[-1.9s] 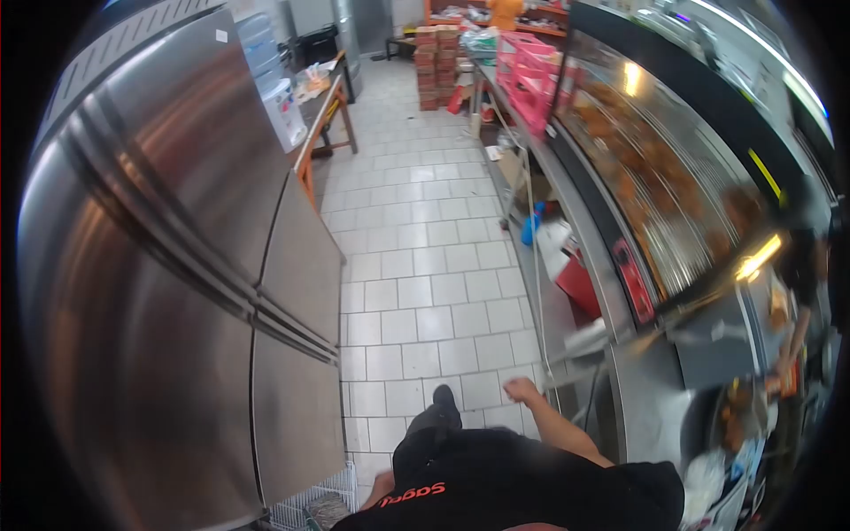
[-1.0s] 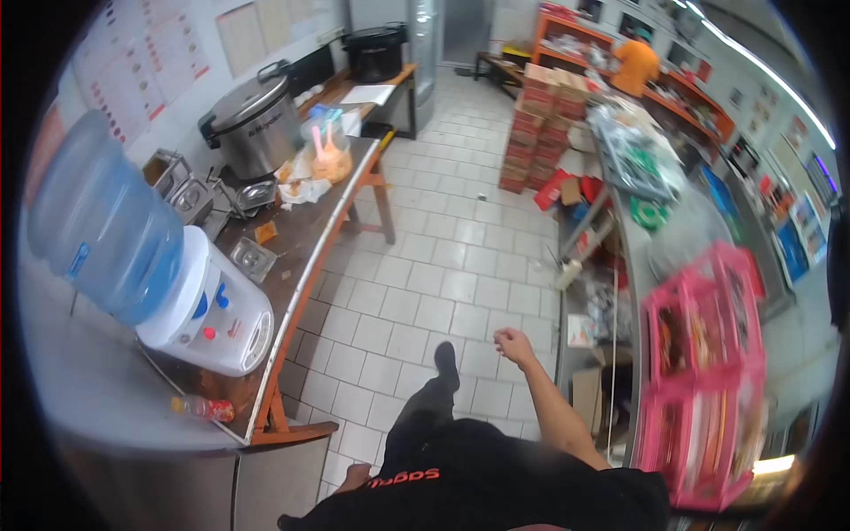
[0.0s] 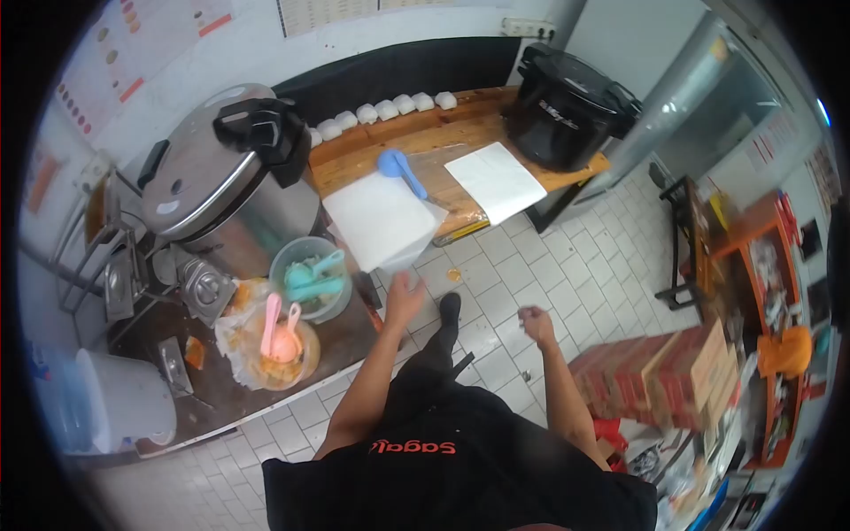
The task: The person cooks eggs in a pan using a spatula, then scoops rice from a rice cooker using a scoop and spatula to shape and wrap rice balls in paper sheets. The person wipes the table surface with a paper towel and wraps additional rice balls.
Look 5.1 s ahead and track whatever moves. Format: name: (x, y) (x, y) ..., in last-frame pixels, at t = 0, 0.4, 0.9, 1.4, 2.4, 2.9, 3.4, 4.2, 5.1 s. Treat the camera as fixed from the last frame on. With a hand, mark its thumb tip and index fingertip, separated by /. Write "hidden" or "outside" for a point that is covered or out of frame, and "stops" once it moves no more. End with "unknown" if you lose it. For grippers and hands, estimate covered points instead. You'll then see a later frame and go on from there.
blue rice scoop: (397, 169) (397, 169) (396, 165) (407, 120) (497, 113) (497, 94) (532, 85) (567, 78) (581, 101)
teal rice spatula: hidden hidden hidden hidden hidden (578, 115) (578, 115) (575, 115) (631, 78)
black rice cooker lid: (580, 82) (580, 82) (580, 82) (580, 82) (570, 100) (540, 14) (508, 8) stops
left hand: (424, 280)/(405, 274) (405, 204)/(365, 205) (417, 173)/(388, 170) (421, 120)/(411, 120) (518, 115)/(511, 116) (524, 97)/(509, 95) unknown
right hand: (523, 310)/(520, 312) (488, 201)/(488, 200) (506, 158)/(503, 158) (559, 64)/(558, 59) (620, 93)/(624, 87) outside unknown

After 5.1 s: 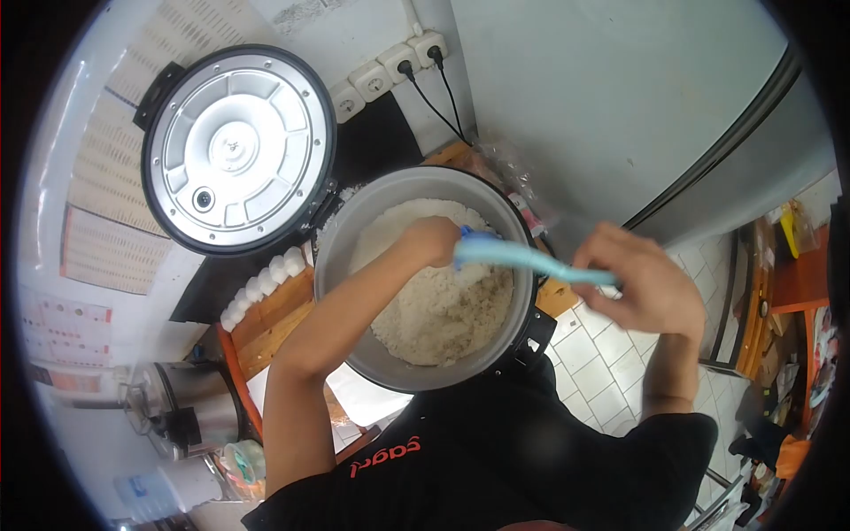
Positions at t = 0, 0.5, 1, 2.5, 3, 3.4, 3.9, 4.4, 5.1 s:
blue rice scoop: (473, 240) (423, 310) (352, 268) (306, 345) (290, 385) (307, 395) (354, 385) (298, 378) (283, 372)
teal rice spatula: (521, 258) (526, 228) (390, 266) (367, 260) (279, 387) (299, 367) (448, 296) (531, 241) (573, 310)
rice ball: hidden hidden hidden (331, 306) (303, 359) (318, 378) (344, 377) (366, 376) (366, 376)
left hand: (437, 261)/(438, 261) (401, 317)/(389, 318) (368, 301)/(373, 308) (315, 370)/(319, 375) (295, 400)/(306, 396) (319, 413)/(326, 409) (363, 400)/(343, 396) (316, 388)/(309, 383) (296, 385)/(301, 383)
right hand: (583, 288)/(575, 267) (563, 275)/(566, 237) (438, 320)/(413, 286) (414, 310)/(383, 280) (299, 415)/(291, 394) (322, 404)/(321, 368) (489, 332)/(454, 331) (561, 275)/(552, 256) (583, 334)/(571, 336)

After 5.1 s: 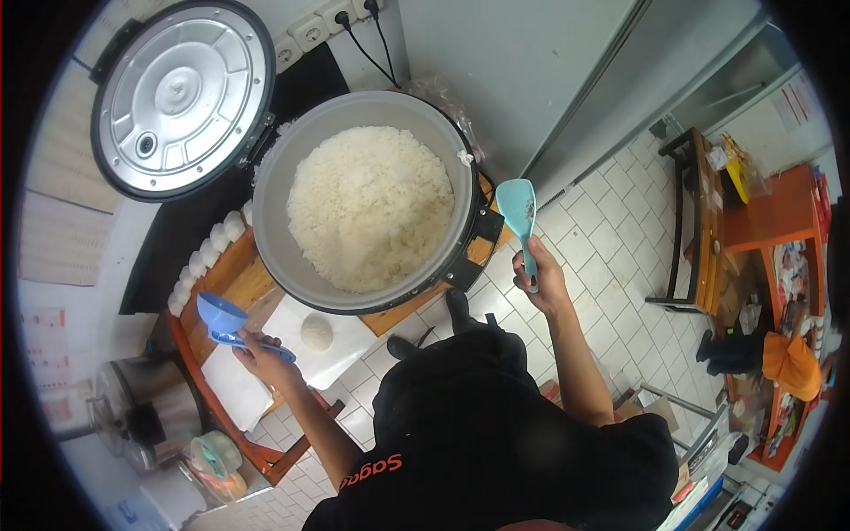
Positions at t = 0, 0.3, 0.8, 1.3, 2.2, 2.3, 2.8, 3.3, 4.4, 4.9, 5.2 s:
blue rice scoop: (226, 320) (214, 325) (345, 274) (214, 343) (275, 510) (279, 505) (297, 413) (279, 425) (394, 147) (410, 200) (415, 230)
teal rice spatula: (519, 216) (525, 217) (437, 227) (291, 297) (273, 469) (275, 467) (257, 410) (255, 375) (513, 174) (514, 186) (518, 188)
left hand: (241, 332)/(246, 331) (241, 332)/(246, 331) (361, 332)/(383, 306) (234, 370)/(251, 355) (284, 509)/(285, 500) (287, 504)/(288, 497) (300, 411)/(303, 404) (283, 422)/(287, 416) (370, 157)/(358, 156) (377, 208)/(373, 209) (367, 237)/(366, 238)
right hand: (534, 237)/(522, 242) (536, 244)/(520, 241) (432, 295)/(424, 265) (320, 332)/(313, 309) (287, 460)/(275, 457) (289, 459)/(281, 455) (275, 412)/(276, 410) (275, 381)/(275, 377) (524, 210)/(521, 206) (497, 214)/(502, 210) (501, 215)/(506, 211)

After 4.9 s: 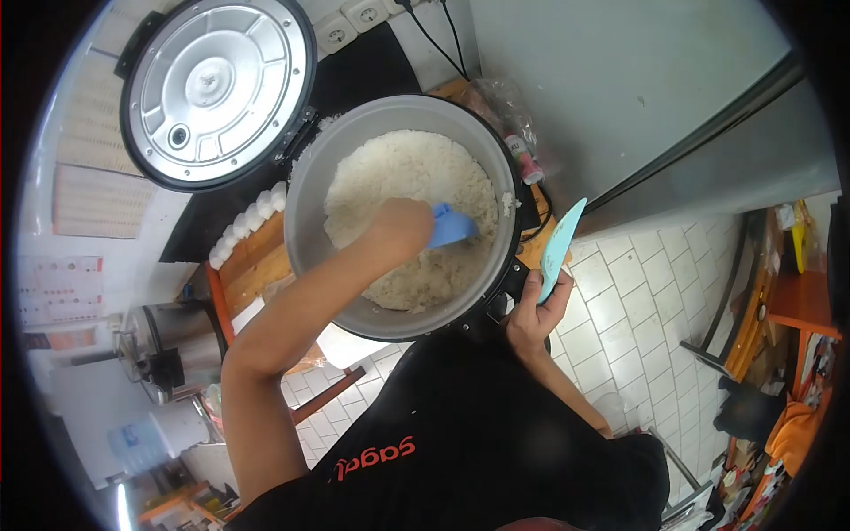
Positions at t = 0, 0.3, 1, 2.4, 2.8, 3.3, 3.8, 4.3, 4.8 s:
blue rice scoop: (449, 226) (449, 258) (341, 240) (342, 225) (278, 267) (236, 350) (177, 305) (400, 154) (297, 154)
teal rice spatula: (560, 244) (564, 247) (403, 227) (361, 161) (264, 247) (228, 304) (501, 223) (557, 262) (524, 175)
rice ball: hidden hidden (357, 222) (365, 200) hidden hidden hidden (258, 343) (258, 343)
left hand: (412, 229)/(408, 228) (396, 259)/(397, 258) (335, 276)/(327, 293) (342, 259)/(334, 280) (276, 280)/(293, 281) (250, 360)/(237, 359) (197, 329)/(191, 323) (352, 157)/(362, 131) (278, 182)/(271, 177)
right hand: (534, 273)/(541, 267) (537, 276)/(544, 270) (461, 282)/(459, 235) (428, 194)/(382, 167) (306, 277)/(286, 249) (245, 336)/(243, 312) (478, 277)/(522, 239) (511, 294)/(559, 272) (546, 233)/(555, 206)

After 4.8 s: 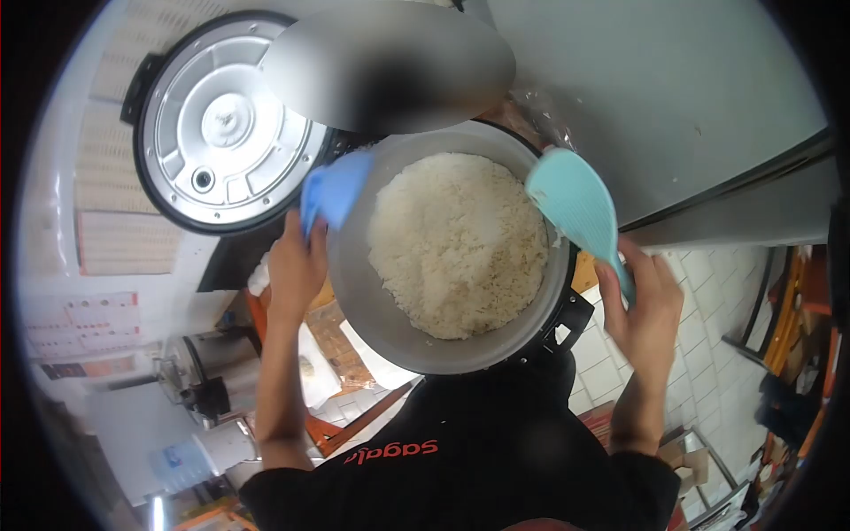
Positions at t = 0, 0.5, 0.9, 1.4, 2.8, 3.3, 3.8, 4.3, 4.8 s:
blue rice scoop: (333, 191) (331, 363) (324, 343) (319, 339) (471, 319) (395, 244) (382, 230) (382, 223) (359, 251)
teal rice spatula: (578, 207) (445, 161) (457, 193) (410, 201) (637, 223) (507, 167) (423, 215) (405, 212) (483, 131)
left hand: (317, 223)/(308, 217) (336, 380)/(344, 378) (328, 361)/(334, 357) (323, 359)/(330, 358) (432, 313)/(427, 313) (374, 285)/(371, 289) (385, 276)/(388, 288) (382, 270)/(373, 292) (361, 301)/(356, 323)
right hand: (602, 267)/(610, 238) (429, 181)/(438, 176) (440, 222)/(444, 216) (388, 200)/(384, 207) (635, 291)/(636, 264) (507, 294)/(512, 249) (440, 299)/(422, 259) (449, 307)/(418, 269) (496, 237)/(468, 195)

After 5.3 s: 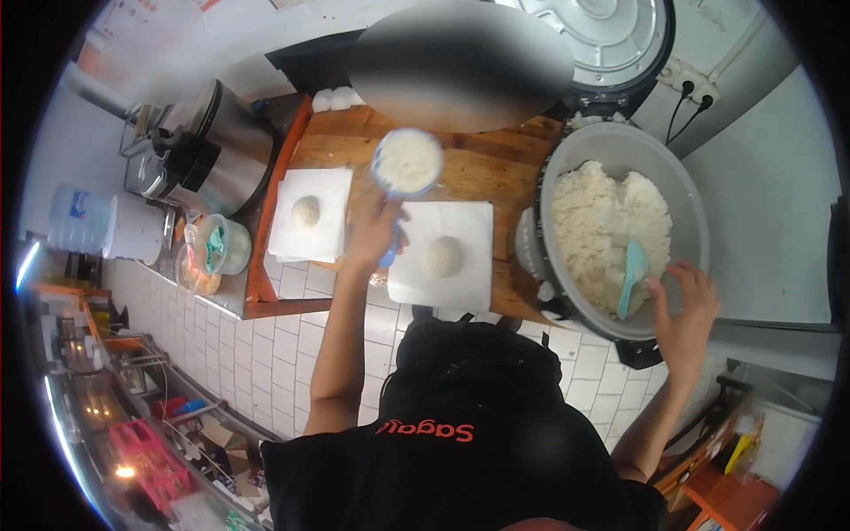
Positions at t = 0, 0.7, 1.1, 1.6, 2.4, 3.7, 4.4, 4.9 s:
blue rice scoop: (404, 170) (355, 220) stops
white wrapping paper sheet: (442, 255) (437, 250) (436, 242) (433, 245) (442, 245) (427, 236) (439, 244) (440, 242)
left hand: (399, 199)/(403, 204) (411, 298)/(414, 286) (408, 272)/(412, 272) (409, 286)/(409, 279) (405, 256)/(400, 249) (406, 238)/(419, 220) (413, 273)/(416, 265) (420, 259)/(424, 251)
right hand: (654, 287)/(667, 269) (451, 309)/(457, 284) (467, 282)/(471, 272) (462, 293)/(467, 278) (485, 267)/(491, 266) (452, 259)/(443, 255) (463, 277)/(464, 268) (465, 269)/(461, 262)

